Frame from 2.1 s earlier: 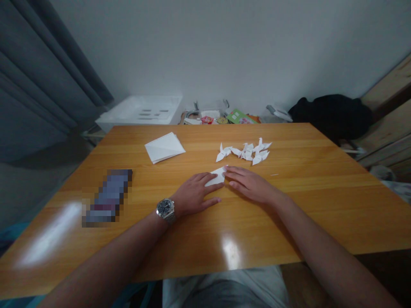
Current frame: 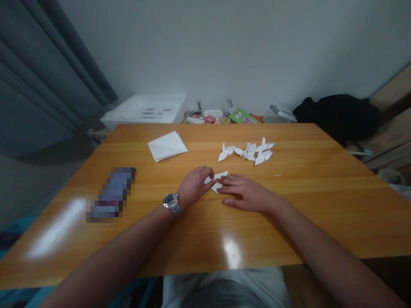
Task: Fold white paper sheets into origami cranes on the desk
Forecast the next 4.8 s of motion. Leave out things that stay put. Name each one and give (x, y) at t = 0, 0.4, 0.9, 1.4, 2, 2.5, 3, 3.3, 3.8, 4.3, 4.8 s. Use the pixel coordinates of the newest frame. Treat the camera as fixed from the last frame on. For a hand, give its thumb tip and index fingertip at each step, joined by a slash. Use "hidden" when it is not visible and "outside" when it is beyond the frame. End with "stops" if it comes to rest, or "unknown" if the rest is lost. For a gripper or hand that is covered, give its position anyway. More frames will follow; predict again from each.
left hand: (217, 181)/(213, 180) (215, 180)/(212, 180) (214, 178)/(212, 178) (213, 178)/(212, 178) (218, 187)/(218, 182) (215, 194)/(219, 182) (216, 191)/(221, 176) (209, 175)/(210, 174) (209, 184)/(215, 181) (217, 190)/(217, 186) (216, 187)/(217, 187)
right hand: (226, 204)/(217, 194) (226, 204)/(217, 194) (226, 205)/(217, 193) (226, 207)/(215, 192) (227, 199)/(218, 189) (228, 198)/(219, 188) (228, 198)/(219, 188) (228, 194)/(219, 182) (230, 185)/(223, 181) (230, 186)/(224, 184) (231, 183)/(227, 183)

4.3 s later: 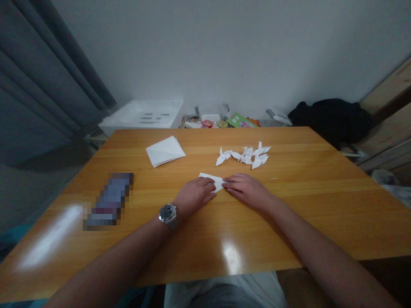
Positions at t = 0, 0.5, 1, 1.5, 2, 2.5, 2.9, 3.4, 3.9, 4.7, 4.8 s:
folded white origami paper: (215, 182) (217, 181) (223, 182) (222, 191) (224, 188) (217, 181) (218, 182) (217, 182) (219, 181) (220, 184) (220, 184)
left hand: (216, 194)/(216, 191) (215, 192)/(216, 192) (216, 186)/(215, 185) (217, 186)/(221, 178) (219, 196)/(223, 184) (217, 193)/(217, 181) (216, 189)/(215, 183) (217, 192)/(215, 185) (217, 191)/(217, 188) (221, 203)/(222, 195) (221, 202)/(223, 193)
right hand: (229, 190)/(222, 188) (230, 187)/(226, 187) (232, 182)/(230, 183) (233, 175)/(230, 174) (229, 181)/(225, 172) (226, 194)/(219, 185) (229, 198)/(220, 186) (229, 192)/(225, 193) (230, 186)/(227, 186) (227, 180)/(229, 179) (227, 180)/(228, 179)

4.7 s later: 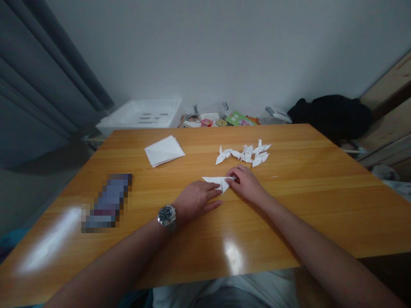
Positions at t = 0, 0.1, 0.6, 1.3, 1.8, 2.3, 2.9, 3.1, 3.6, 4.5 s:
right hand: (227, 179)/(229, 178) (227, 180)/(228, 178) (226, 179)/(228, 178) (226, 179)/(227, 178) (226, 180)/(227, 179) (226, 181)/(228, 179) (228, 192)/(220, 185) (226, 192)/(220, 187) (229, 194)/(220, 186) (234, 186)/(225, 175)

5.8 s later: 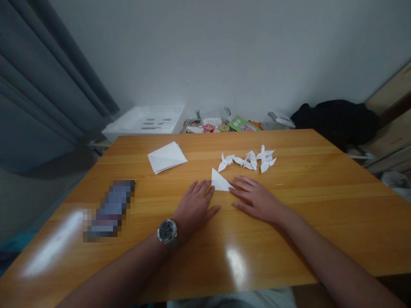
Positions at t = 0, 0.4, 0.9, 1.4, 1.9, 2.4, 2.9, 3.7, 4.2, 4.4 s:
folded white origami paper: (220, 182) (223, 197) (222, 196) (221, 196) (222, 195) (221, 195) (220, 195) (223, 188) (221, 185) (220, 181)
left hand: (220, 206)/(215, 188) (219, 205)/(218, 187) (224, 209)/(222, 194) (223, 208)/(222, 192) (220, 201)/(222, 194) (221, 206)/(222, 194) (220, 202)/(223, 195) (214, 193)/(214, 189) stops
right hand: (235, 206)/(228, 191) (230, 205)/(222, 197) (231, 203)/(225, 195) (231, 204)/(225, 199) (230, 200)/(225, 198) (231, 197)/(228, 200) (229, 194)/(227, 195) (232, 195)/(223, 188) (228, 199)/(218, 190) (228, 199)/(217, 191)

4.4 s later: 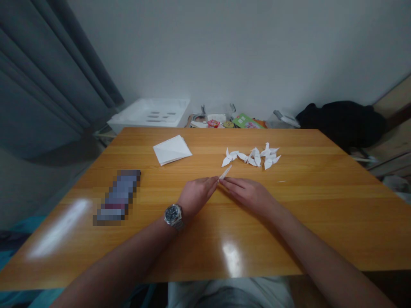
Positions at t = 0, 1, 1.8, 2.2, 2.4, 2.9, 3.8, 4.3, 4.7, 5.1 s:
folded white origami paper: (223, 175) (221, 188) (220, 190) (220, 192) (221, 193) (221, 193) (225, 193) (224, 192) (221, 192) (221, 189)
left hand: (217, 185)/(217, 182) (219, 186)/(220, 183) (219, 185)/(217, 187) (218, 185)/(216, 189) (219, 186)/(217, 189) (216, 187)/(219, 184) (223, 185)/(229, 182) (218, 175)/(225, 181) (220, 179)/(220, 181) (220, 182)/(219, 174)
right hand: (231, 193)/(220, 184) (227, 193)/(225, 192) (226, 194)/(222, 192) (228, 194)/(225, 193) (228, 194)/(224, 193) (232, 192)/(225, 191) (236, 191)/(226, 189) (235, 193)/(225, 190) (232, 196)/(224, 193) (239, 192)/(226, 190)

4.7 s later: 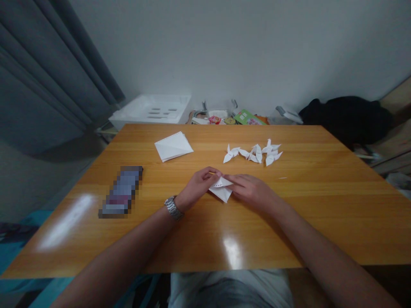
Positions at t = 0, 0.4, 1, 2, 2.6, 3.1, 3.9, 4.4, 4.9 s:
folded white origami paper: (222, 188) (223, 185) (224, 189) (226, 193) (228, 197) (226, 198) (225, 196) (222, 192) (226, 191)
left hand: (221, 175)/(221, 177) (221, 178)/(220, 170) (226, 180)/(224, 176) (225, 182)/(223, 182) (227, 185)/(225, 185) (227, 183)/(226, 186) (225, 181)/(223, 184) (223, 178)/(221, 181) (225, 181)/(222, 186)
right hand: (233, 192)/(225, 189) (240, 188)/(227, 187) (230, 185)/(228, 183) (231, 186)/(229, 186) (229, 186)/(228, 190) (229, 186)/(226, 190) (229, 186)/(228, 193) (230, 184)/(231, 196) (232, 184)/(232, 191)

